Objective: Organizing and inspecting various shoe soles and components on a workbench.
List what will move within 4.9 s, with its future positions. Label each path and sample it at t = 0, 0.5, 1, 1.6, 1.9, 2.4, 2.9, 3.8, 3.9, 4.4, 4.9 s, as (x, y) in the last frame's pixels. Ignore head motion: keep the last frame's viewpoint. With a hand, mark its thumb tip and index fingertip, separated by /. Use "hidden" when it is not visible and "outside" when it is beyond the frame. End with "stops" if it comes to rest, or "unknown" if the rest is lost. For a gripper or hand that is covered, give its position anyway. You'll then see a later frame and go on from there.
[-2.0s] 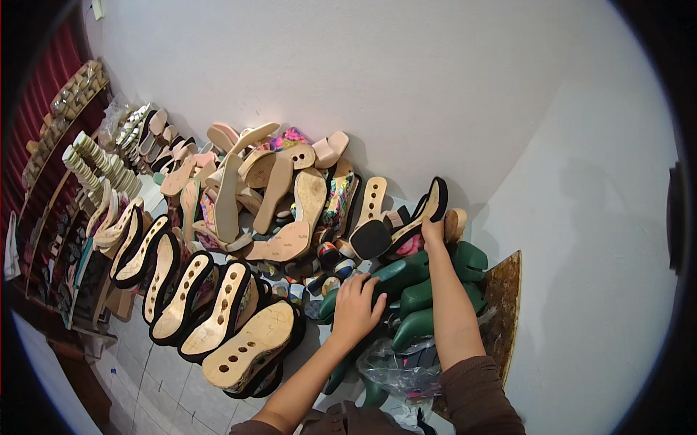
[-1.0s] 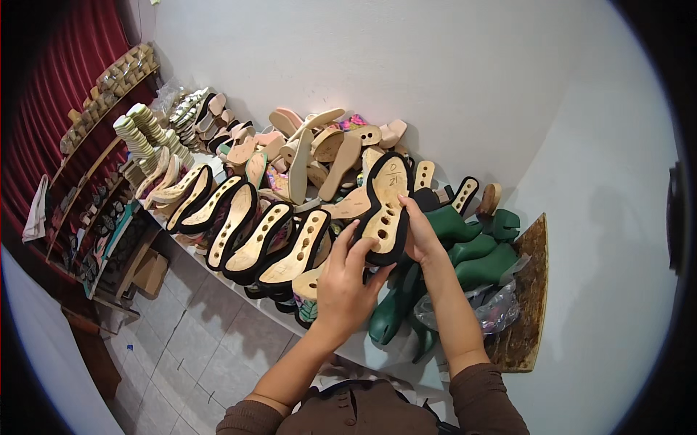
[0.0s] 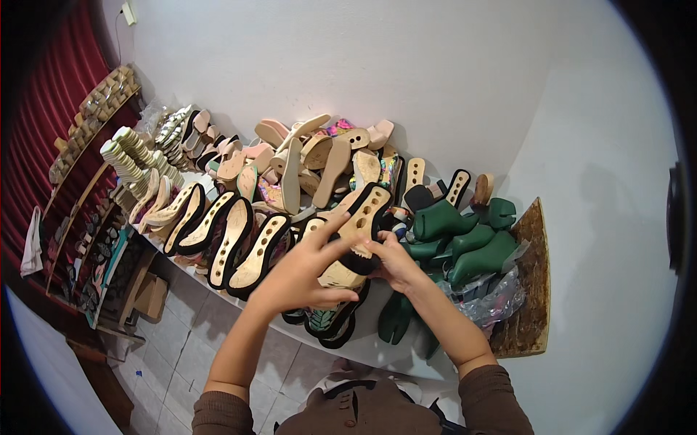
black-edged wooden wedge sole: (362, 223) (334, 258) (335, 260) (333, 262) (328, 260) (333, 261) (331, 258) (377, 253) (360, 269) (331, 288) (349, 292)
wooden wedge sole with green leaf print: (340, 281) (340, 281) (340, 281) (340, 281) (340, 281) (340, 281) (340, 281) (299, 250) (294, 247) (291, 254) (338, 268)
left hand: (348, 285)/(354, 232) (303, 295)/(311, 269) (305, 309)/(317, 283) (312, 312)/(313, 274) (309, 297)/(311, 276) (322, 314)/(324, 283) (318, 307)/(314, 277) (305, 282)/(272, 264) (299, 278)/(264, 260) (297, 289)/(262, 267) (342, 312)/(309, 292)
right hand: (363, 238)/(371, 235) (364, 231)/(375, 217) (360, 229)/(359, 225) (360, 228)/(358, 221) (356, 226)/(350, 224) (360, 230)/(356, 224) (358, 224)/(356, 217) (402, 224)/(397, 212) (388, 230)/(384, 218) (365, 239)/(365, 229) (381, 227)/(371, 220)

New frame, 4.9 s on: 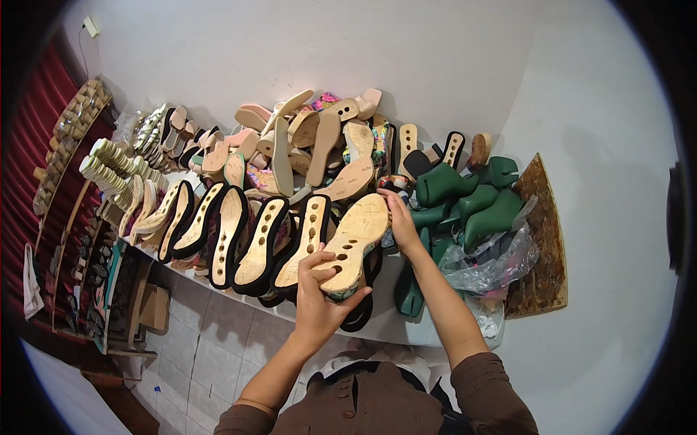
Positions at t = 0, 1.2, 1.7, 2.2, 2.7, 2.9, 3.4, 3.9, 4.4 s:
wooden wedge sole with pink floral print: (479, 150) (479, 150) (479, 150) (479, 150) (473, 150) (470, 148) (456, 144) (467, 166) (389, 211)
left hand: (365, 290)/(329, 273) (312, 259)/(304, 234) (364, 278)/(360, 254) (468, 217)/(462, 202) (449, 190)/(443, 182) (445, 184)/(441, 178) (442, 182)/(434, 178) (465, 214)/(450, 201) (384, 329)/(333, 254)
right hand: (389, 196)/(377, 190) (390, 193)/(382, 189) (413, 222)/(413, 222) (453, 171)/(451, 168) (475, 143)/(481, 140) (459, 159)/(460, 154) (459, 188)/(457, 172) (480, 190)/(477, 172) (404, 227)/(398, 208)

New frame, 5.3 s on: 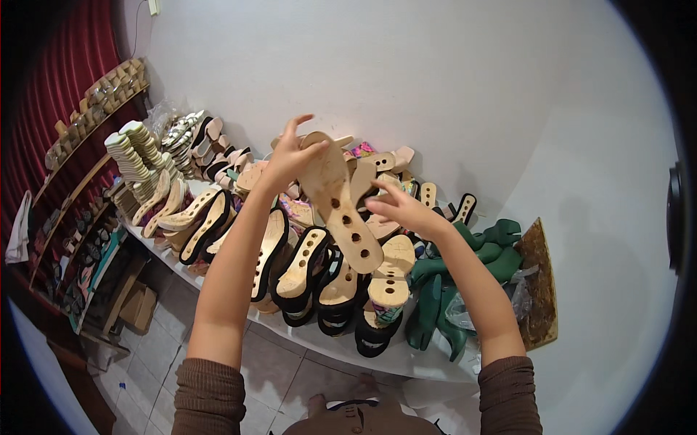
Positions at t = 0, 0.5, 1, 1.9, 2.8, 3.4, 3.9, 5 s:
wooden wedge sole with pink floral print: (340, 207) (332, 208) (329, 237) (336, 263) (334, 262) (346, 261) stops
black-edged wedge sole with pink floral print: (465, 210) (465, 210) (465, 210) (465, 210) (465, 210) (465, 210) (465, 210) (450, 220)
left hand: (324, 139)/(312, 119) (329, 251)/(301, 200) (332, 291)/(306, 258) (338, 297)/(320, 270) (333, 294)/(298, 261) (403, 324)/(410, 309) (465, 260)/(463, 254) (426, 222)/(417, 214)
right hand: (368, 207)/(370, 188) (345, 197)/(342, 198) (337, 226)/(332, 227) (350, 238)/(349, 230) (352, 223)/(350, 220) (423, 263)/(419, 259) (464, 235)/(459, 232) (452, 215)/(454, 219)

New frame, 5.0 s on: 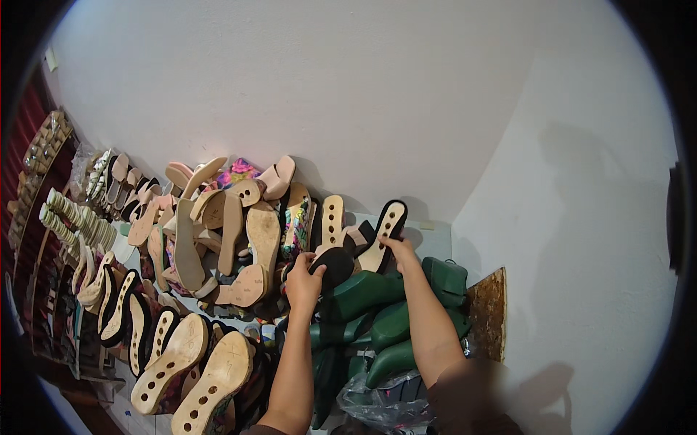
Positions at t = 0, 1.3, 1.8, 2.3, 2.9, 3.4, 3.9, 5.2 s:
black-edged wedge sole with pink floral print: (382, 237) (308, 375) outside (87, 389) (92, 334) (87, 300) (108, 319) (118, 358)
left hand: (323, 266)/(311, 255) outside/(286, 407) outside (133, 431)/(86, 387) (88, 357)/(88, 316) (82, 266)/(102, 259) (132, 290)/(142, 292) (135, 336)/(154, 339)
right hand: (379, 236)/(389, 234) (340, 350)/(337, 327) outside/(235, 411) (97, 347)/(105, 321) (115, 284)/(141, 251) (106, 310)/(117, 267) (126, 354)/(118, 305) (137, 373)/(136, 350)

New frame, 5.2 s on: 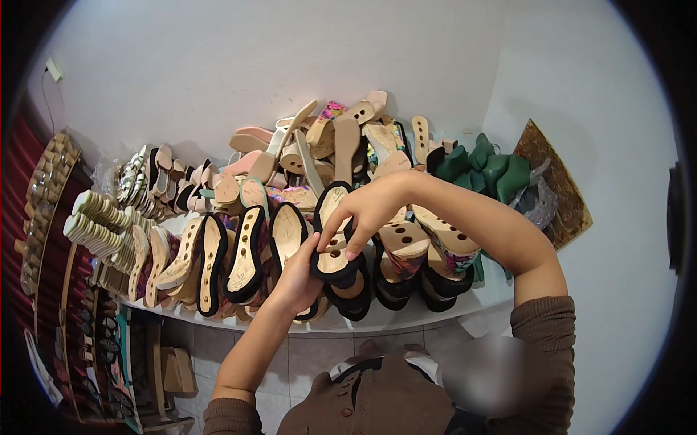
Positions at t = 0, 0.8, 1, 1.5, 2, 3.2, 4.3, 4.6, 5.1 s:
black-edged wedge sole with multicolour print: hidden hidden hidden hidden hidden hidden (395, 114) (409, 122) (438, 110)
wooden wedge sole with turquoise multicolour print: (394, 139) (394, 139) (394, 139) (394, 139) (394, 139) (394, 139) (415, 131) (434, 120) (464, 123)
plain wooden sole with cream edge: (381, 142) (381, 142) (381, 142) (381, 142) (381, 142) (366, 156) (405, 144) (415, 150) (415, 150)
left hand: (316, 235)/(337, 232) (304, 226)/(315, 225) (301, 206)/(305, 197) (356, 162)/(353, 163) (400, 143)/(383, 151) (379, 152)/(355, 165) (409, 133)/(391, 143) (422, 113)/(401, 127) (455, 114)/(434, 106)
right hand: (350, 258)/(324, 248) (344, 209)/(327, 201) (373, 185)/(362, 179) (446, 149)/(442, 147) (442, 134)/(437, 133) (377, 149)/(396, 155) (409, 118)/(411, 123) (434, 104)/(431, 114) (464, 109)/(457, 115)

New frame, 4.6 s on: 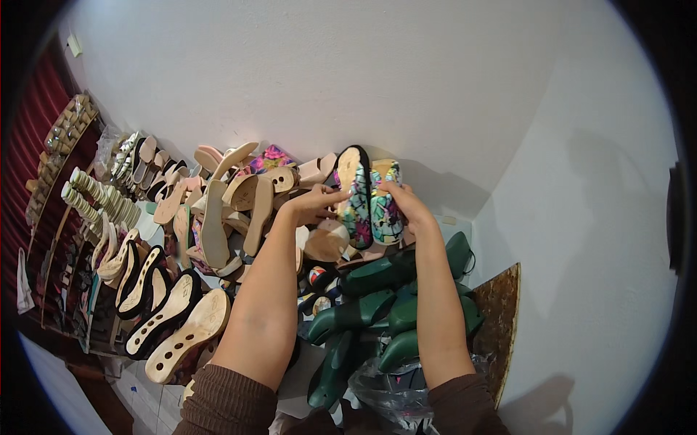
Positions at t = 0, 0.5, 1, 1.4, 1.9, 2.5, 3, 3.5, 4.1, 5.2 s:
black-edged wedge sole with multicolour print: (353, 196) (394, 192) (388, 259) (348, 320) (358, 348) (357, 374) (93, 323) (82, 314) (100, 283) (121, 244)
wooden wedge sole with turquoise multicolour print: (386, 203) (419, 226) (433, 272) (384, 331) (391, 371) (397, 396) (143, 411) (92, 339) (103, 295) (116, 286)
left hand: (355, 197)/(337, 200) (399, 215)/(381, 188) (405, 259)/(376, 231) (359, 326)/(343, 310) (352, 378)/(350, 356) (341, 424)/(322, 394) (135, 419)/(97, 382) (99, 360)/(83, 343) (108, 321)/(93, 305) (107, 278)/(108, 257)
right hand: (384, 185)/(394, 190) (422, 209)/(420, 207) (442, 250)/(444, 238) (397, 337)/(395, 304) (367, 395)/(398, 373) (368, 421)/(396, 398) (151, 433)/(159, 391) (105, 370)/(99, 329) (115, 328)/(116, 301) (116, 313)/(132, 287)

